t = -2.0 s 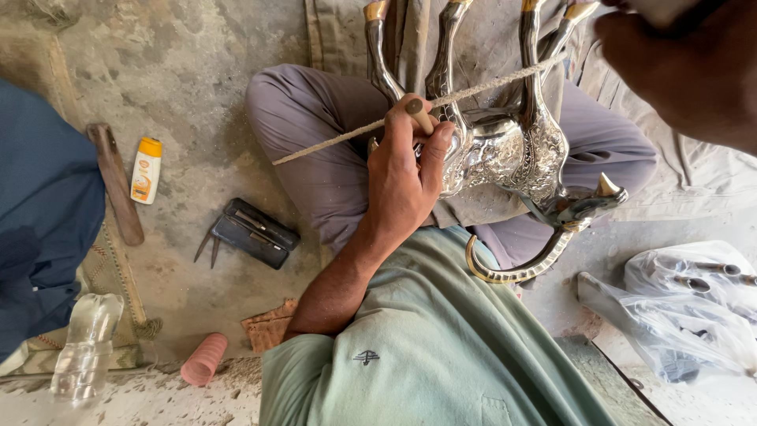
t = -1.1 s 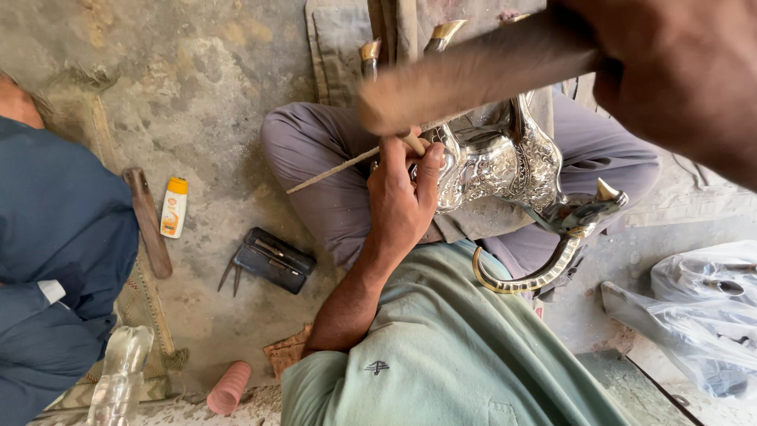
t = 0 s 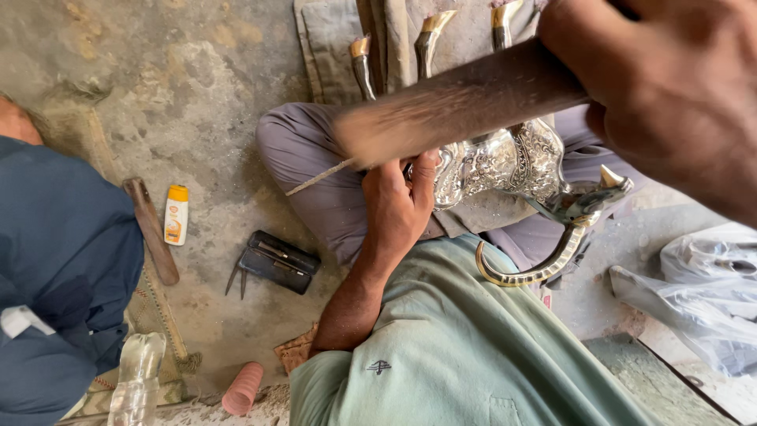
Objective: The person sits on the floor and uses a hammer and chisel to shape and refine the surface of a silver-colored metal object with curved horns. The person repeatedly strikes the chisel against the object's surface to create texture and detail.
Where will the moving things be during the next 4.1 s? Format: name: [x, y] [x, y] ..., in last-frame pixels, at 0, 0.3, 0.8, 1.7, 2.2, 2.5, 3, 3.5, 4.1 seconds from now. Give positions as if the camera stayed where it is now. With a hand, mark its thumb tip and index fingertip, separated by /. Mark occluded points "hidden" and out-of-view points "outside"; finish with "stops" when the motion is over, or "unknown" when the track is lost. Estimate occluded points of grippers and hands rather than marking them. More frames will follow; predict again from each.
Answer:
wooden-handled chisel: [413, 149] [412, 150] [379, 124] [427, 148] [430, 153] [422, 145] [414, 142] [258, 199] [359, 252]
flat wooden mallet stick: [520, 83] [539, 93] [570, 64] [529, 89] [547, 94] [527, 97] [520, 76] [664, 171] [651, 167]
left hand: [434, 148]/[418, 146] [432, 150]/[418, 141] [406, 130]/[385, 120] [452, 157]/[440, 151] [452, 157]/[438, 153] [448, 153]/[435, 151] [437, 156]/[424, 137] [285, 192]/[257, 185] [394, 249]/[367, 233]
right hand: [579, 65]/[564, 35] [574, 76]/[551, 39] [618, 90]/[597, 40] [541, 81]/[552, 66] [524, 96]/[532, 77] [519, 102]/[522, 57] [565, 91]/[551, 48] [622, 170]/[633, 170] [610, 178]/[618, 178]

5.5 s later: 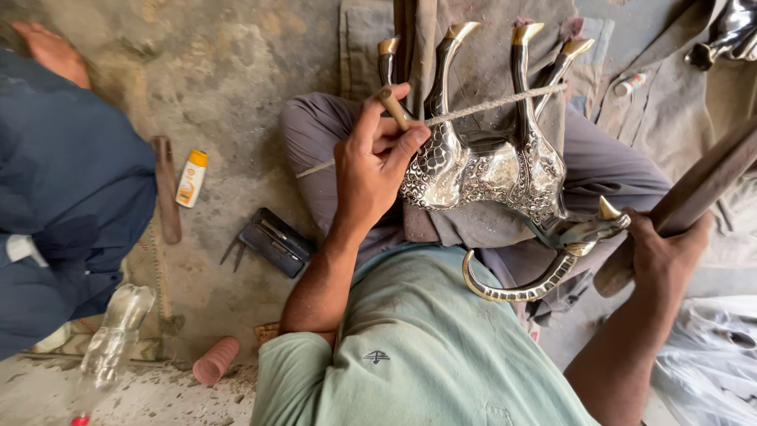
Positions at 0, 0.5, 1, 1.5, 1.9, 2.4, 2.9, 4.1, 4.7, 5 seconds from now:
wooden-handled chisel: [399, 114] [417, 110] [405, 120] [414, 118] [411, 115] [411, 117] [410, 118] [413, 121] [412, 123] [415, 115]
flat wooden mallet stick: [686, 201] [674, 38] [535, 61] [586, 9] outside [506, 4] [510, 15] [500, 30] [482, 32] [480, 19]
left hand: [424, 130]/[402, 96] [440, 123]/[427, 108] [426, 118]/[415, 109] [435, 127]/[424, 118] [429, 125]/[419, 110] [428, 127]/[418, 111] [428, 124]/[420, 113] [429, 128]/[420, 115] [428, 124]/[422, 114] [432, 125]/[424, 121]
right hand: [633, 217]/[668, 205] [625, 108]/[619, 45] [607, 68]/[552, 20] [609, 39]/outside [583, 25]/outside [558, 28]/outside [552, 35]/outside [543, 30]/outside [540, 15]/outside [514, 30]/outside

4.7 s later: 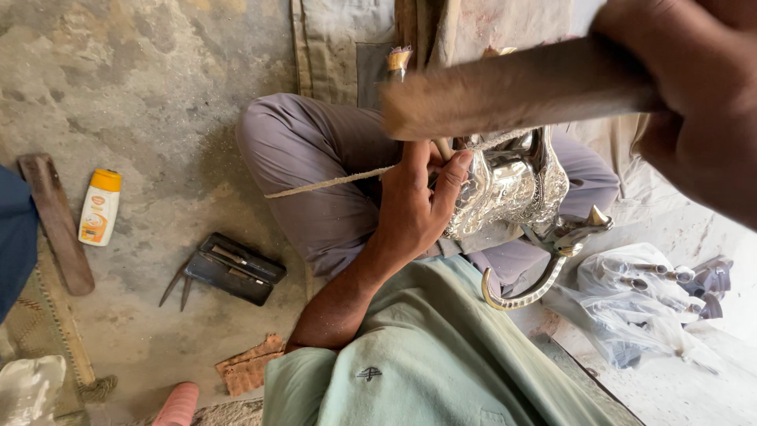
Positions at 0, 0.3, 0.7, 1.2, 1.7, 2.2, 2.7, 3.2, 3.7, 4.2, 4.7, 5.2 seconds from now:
wooden-handled chisel: [444, 149] [445, 140] [447, 144] [447, 148] [450, 156] [454, 159] [454, 163] [457, 167] [462, 174] [461, 175] [380, 163] [448, 145]
flat wooden mallet stick: [580, 80] [573, 62] [555, 57] [550, 86] [553, 96] [547, 103] [587, 55] [588, 77] [560, 119] [570, 119] [594, 193] [569, 262]
left hand: [467, 155]/[452, 138] [470, 155]/[455, 146] [471, 160]/[455, 141] [471, 161]/[453, 139] [474, 165]/[458, 160] [478, 168]/[460, 168] [478, 174]/[463, 164] [481, 177]/[466, 169] [486, 181]/[471, 171] [483, 181]/[469, 178] [412, 167]/[386, 151] [470, 166]/[454, 132]
right hand: [651, 75]/[596, 26] [610, 82]/[583, 30] [591, 81]/[569, 54] [587, 88]/[563, 59] [591, 90]/[579, 61] [576, 99]/[559, 61] [589, 93]/[578, 49] [590, 101]/[586, 57] [581, 117]/[580, 90] [597, 134]/[594, 96] [603, 215]/[613, 172] [569, 234]/[552, 241]

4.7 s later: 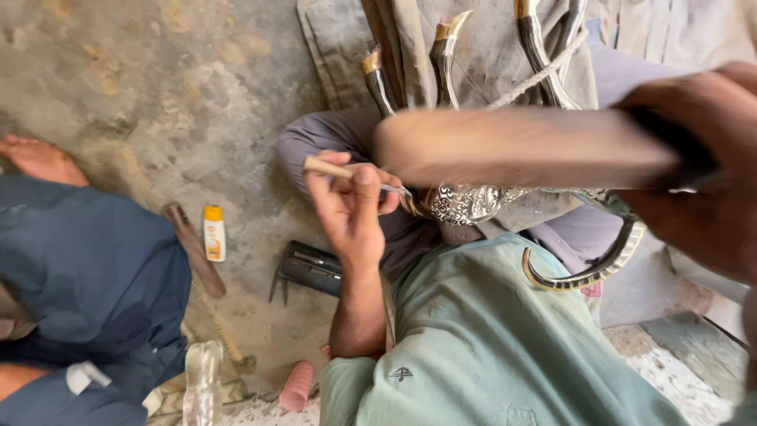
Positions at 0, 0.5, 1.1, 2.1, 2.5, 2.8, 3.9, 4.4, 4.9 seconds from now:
wooden-handled chisel: [347, 174] [399, 143] [415, 144] [406, 149] [402, 143] [405, 145] [412, 143] [420, 145] [425, 146]
flat wooden mallet stick: [603, 148] [672, 223] [704, 130] [572, 64] [493, 71] [496, 73] [553, 65] [521, 56] [508, 60]
left hand: [375, 171]/[354, 161] [432, 156]/[403, 129] [455, 149]/[417, 111] [435, 143]/[413, 144] [434, 141]/[415, 147] [436, 144]/[417, 144] [446, 147]/[424, 136] [450, 149]/[432, 153] [451, 148]/[432, 142]
right hand: [623, 172]/[622, 117] [662, 188]/[647, 200] [634, 221]/[683, 162] [533, 58]/[499, 35] [543, 57]/[503, 34] [537, 53]/[503, 28] [603, 64]/[562, 26] [563, 64]/[529, 41] [568, 41]/[546, 40]

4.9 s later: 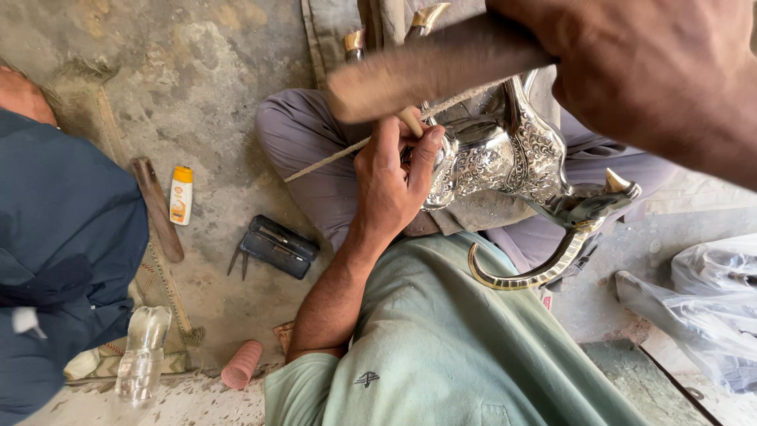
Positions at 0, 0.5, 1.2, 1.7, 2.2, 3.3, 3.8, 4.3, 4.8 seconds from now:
wooden-handled chisel: [413, 123] [415, 124] [415, 129] [447, 125] [461, 145] [461, 144] [469, 133] [476, 139] [432, 124]
flat wooden mallet stick: [503, 45] [506, 43] [532, 34] [612, 80] [575, 129] [570, 125] [576, 121] [605, 120] [591, 159]
left hand: [438, 129]/[421, 121] [438, 131]/[424, 111] [444, 136]/[427, 130] [463, 142]/[459, 111] [474, 159]/[471, 130] [474, 160]/[472, 135] [480, 163]/[471, 136] [480, 168]/[478, 138] [448, 143]/[444, 121]
right hand: [561, 31]/[540, 29] [561, 33]/[536, 24] [587, 62]/[553, 18] [610, 142]/[649, 79] [597, 149]/[633, 73] [601, 147]/[603, 86] [597, 157]/[602, 99] [591, 161]/[614, 114] [573, 213]/[609, 177]

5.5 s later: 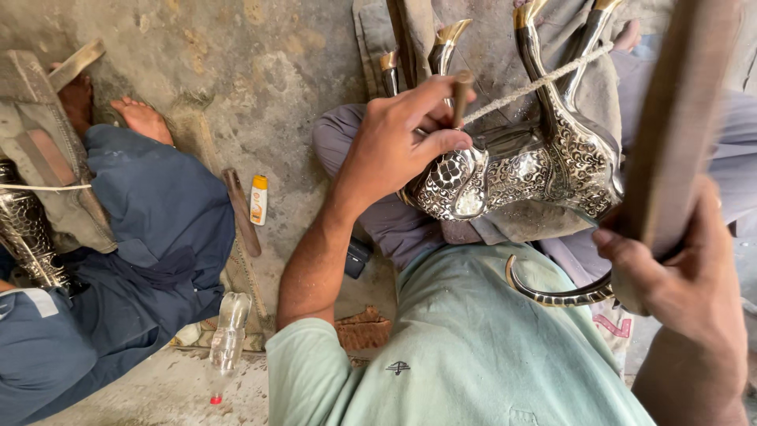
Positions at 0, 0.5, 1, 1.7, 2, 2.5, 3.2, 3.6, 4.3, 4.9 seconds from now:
wooden-handled chisel: [460, 103] [496, 112] [494, 116] [497, 123] [498, 124] [499, 130] [521, 138] [504, 122] [534, 129] [466, 110]
flat wooden mallet stick: [674, 136] [709, 122] [615, 101] [606, 118] [662, 104] [613, 148] [672, 158] [651, 149] [661, 141] [672, 133]
left hand: [468, 143]/[467, 89] [486, 150]/[495, 100] [486, 154]/[495, 103] [492, 159]/[502, 110] [490, 160]/[496, 117] [489, 161]/[499, 120] [502, 157]/[526, 119] [492, 148]/[512, 107] [507, 154]/[540, 111] [474, 147]/[470, 98]
right hand: [610, 235]/[649, 208] [624, 190]/[680, 155] [635, 164]/[687, 112] [632, 181]/[670, 116] [638, 180]/[693, 121] [642, 193]/[686, 135] [619, 212]/[655, 188] [630, 221]/[669, 184] [636, 212]/[661, 197] [611, 191]/[669, 139]

